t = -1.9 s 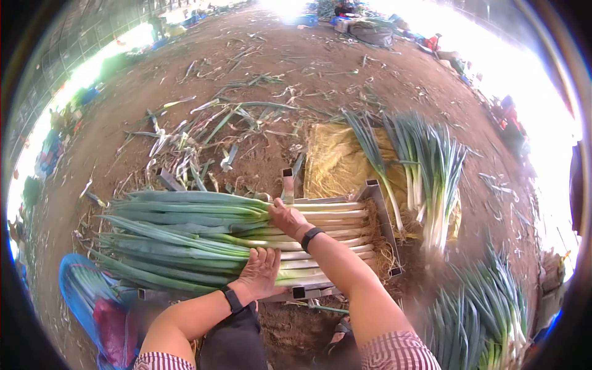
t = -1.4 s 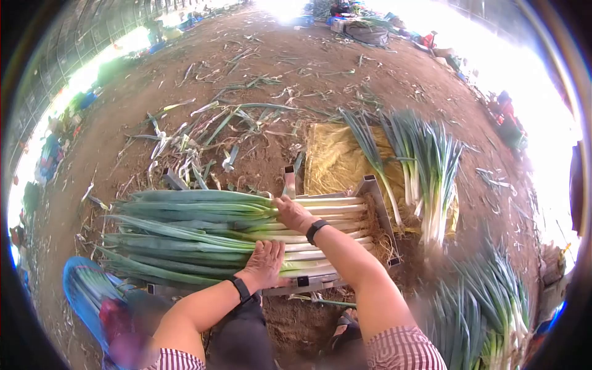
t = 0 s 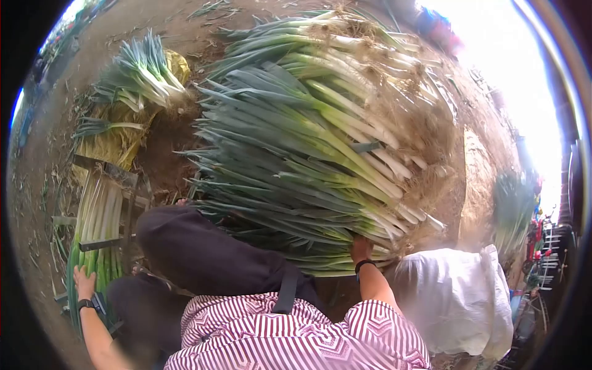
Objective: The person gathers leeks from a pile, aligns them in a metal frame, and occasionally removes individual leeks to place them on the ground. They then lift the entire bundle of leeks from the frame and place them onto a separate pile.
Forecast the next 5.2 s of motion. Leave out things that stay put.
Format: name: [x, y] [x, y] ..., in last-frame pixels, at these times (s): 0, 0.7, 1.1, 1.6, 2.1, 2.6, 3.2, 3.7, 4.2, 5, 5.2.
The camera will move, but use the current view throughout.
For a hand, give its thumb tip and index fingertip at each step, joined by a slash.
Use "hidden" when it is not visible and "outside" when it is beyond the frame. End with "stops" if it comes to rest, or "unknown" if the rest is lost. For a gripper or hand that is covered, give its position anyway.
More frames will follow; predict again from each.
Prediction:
long leek with green leaves: [340, 246] [273, 217] [88, 197] [35, 277] [64, 264] [80, 251] [88, 264] [93, 262] [92, 258] stops
left hand: [92, 278]/[82, 267] [95, 274]/[89, 266] [65, 223]/[60, 204] unknown
right hand: [350, 248]/[356, 236] [296, 241]/[300, 228] [118, 228]/[108, 207] [79, 169]/[72, 161] [78, 174]/[79, 171] [95, 171]/[98, 169] [98, 176]/[102, 175] [101, 179]/[104, 176] [101, 200]/[100, 182] [83, 240]/[78, 242] [84, 242]/[80, 241]

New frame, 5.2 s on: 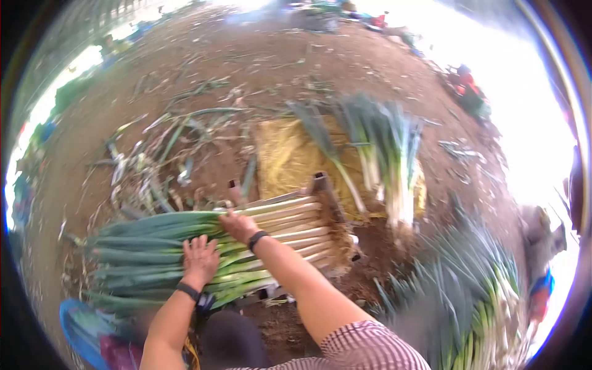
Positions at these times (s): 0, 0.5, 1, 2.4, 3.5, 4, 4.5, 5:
long leek with green leaves: hidden hidden hidden [368, 158] [351, 207] [207, 231] [230, 236] [226, 239]
right hand: [228, 227]/[223, 217] [328, 265]/[323, 258] [396, 274]/[394, 277] [360, 211]/[358, 217] [360, 261]/[358, 243] [241, 238]/[234, 223] [261, 239]/[256, 228] [269, 237]/[265, 228]

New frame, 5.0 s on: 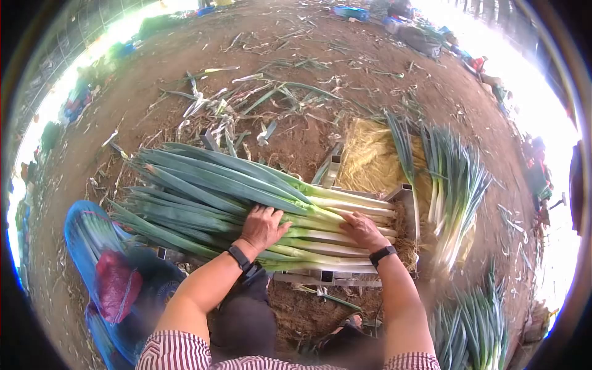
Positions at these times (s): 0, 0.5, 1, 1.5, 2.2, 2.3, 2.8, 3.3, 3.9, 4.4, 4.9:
long leek with green leaves: [303, 209] [299, 209] [289, 208] [290, 196] [285, 211] [287, 211] [283, 215] [283, 214] [283, 214] [283, 214] hidden
right hand: [342, 225]/[341, 215] [321, 223]/[324, 204] [300, 219]/[304, 204] [308, 212]/[310, 197] [305, 223]/[305, 212] [305, 226]/[305, 213] [306, 226]/[306, 215] [303, 207]/[303, 202] [305, 198]/[305, 192] [311, 193]/[310, 191] [383, 257]/[379, 249]

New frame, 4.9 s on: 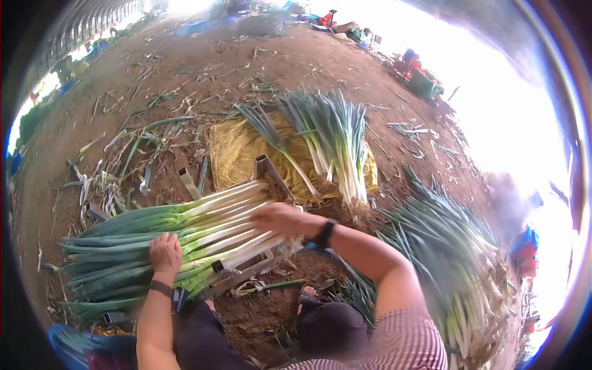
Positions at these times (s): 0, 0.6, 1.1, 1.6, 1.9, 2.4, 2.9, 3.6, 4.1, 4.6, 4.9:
long leek with green leaves: hidden hidden hidden hidden outside outside [432, 338] [393, 307] [121, 200] [173, 214] [184, 214]
left hand: [177, 244]/[174, 236] [164, 237]/[164, 229] [165, 227]/[164, 220] [169, 222]/[169, 214] [163, 225]/[160, 215] [148, 252]/[148, 241] [180, 283]/[185, 272] [410, 320]/[431, 322] [93, 203]/[108, 182] [174, 213]/[173, 201] [190, 223]/[183, 206]
right hand: [256, 226]/[252, 222] [415, 329]/[412, 332] [473, 336]/[470, 333] outside outside outside [424, 366]/[429, 365] outside/[408, 367] [316, 235]/[318, 220] [271, 191]/[271, 191] [271, 191]/[273, 193]

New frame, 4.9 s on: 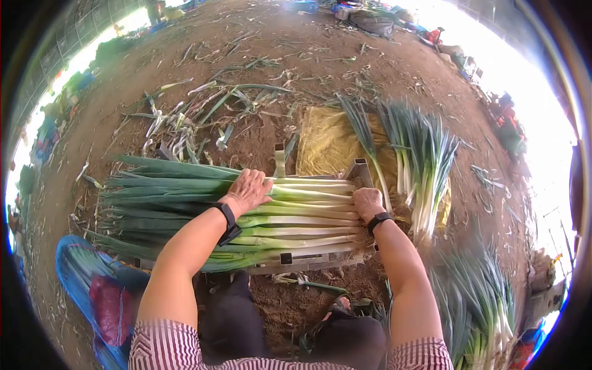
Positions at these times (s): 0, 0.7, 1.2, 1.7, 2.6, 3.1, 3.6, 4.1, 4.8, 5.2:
long leek with green leaves: [262, 188] [260, 183] [263, 182] [253, 196] [255, 195] [262, 187] [262, 190] [261, 191] [263, 183] [263, 182]
left hand: [267, 200]/[266, 181] [268, 192]/[269, 178] [268, 188]/[272, 179] [259, 203]/[259, 198] [266, 208]/[266, 197] [273, 198]/[280, 182] [267, 189]/[267, 188] [268, 188]/[267, 186] [275, 191]/[275, 190] [279, 189]/[280, 186]
right hand: [358, 198]/[359, 200] [283, 211]/[289, 204] [265, 217]/[263, 203] [267, 218]/[264, 208] [267, 220]/[264, 207] [267, 220]/[264, 205] [267, 220]/[262, 205] [257, 217]/[258, 201] [267, 219]/[258, 211] [261, 222]/[255, 208]

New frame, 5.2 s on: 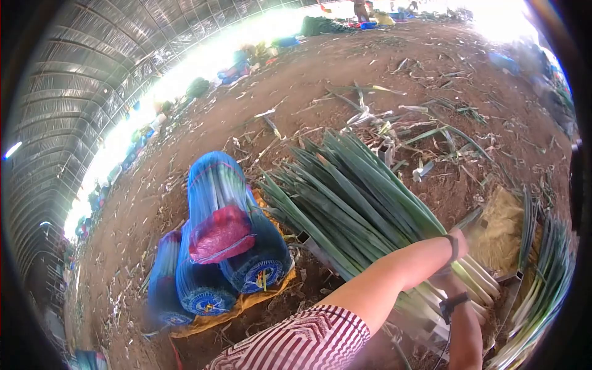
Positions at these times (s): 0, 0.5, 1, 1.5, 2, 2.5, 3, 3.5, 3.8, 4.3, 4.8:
long leek with green leaves: [443, 240] [446, 239] [439, 245] [433, 257] [433, 260] [427, 250] [429, 250] [427, 249] [429, 250] hidden hidden
left hand: [453, 256]/[454, 254] [457, 256]/[457, 254] [451, 259]/[449, 258] [439, 263]/[442, 261] [438, 270]/[439, 264] [436, 268]/[437, 264] [438, 268]/[436, 266] [438, 267]/[439, 263] [437, 267]/[440, 261] [435, 257]/[436, 252] [437, 250]/[435, 244]
right hand: [421, 274]/[424, 259] [420, 269]/[419, 256] [430, 264]/[421, 258] [418, 287]/[423, 269] [472, 303]/[475, 300] [441, 250]/[440, 246] [447, 243]/[447, 242] [446, 243]/[445, 243] [441, 245]/[441, 242] unknown

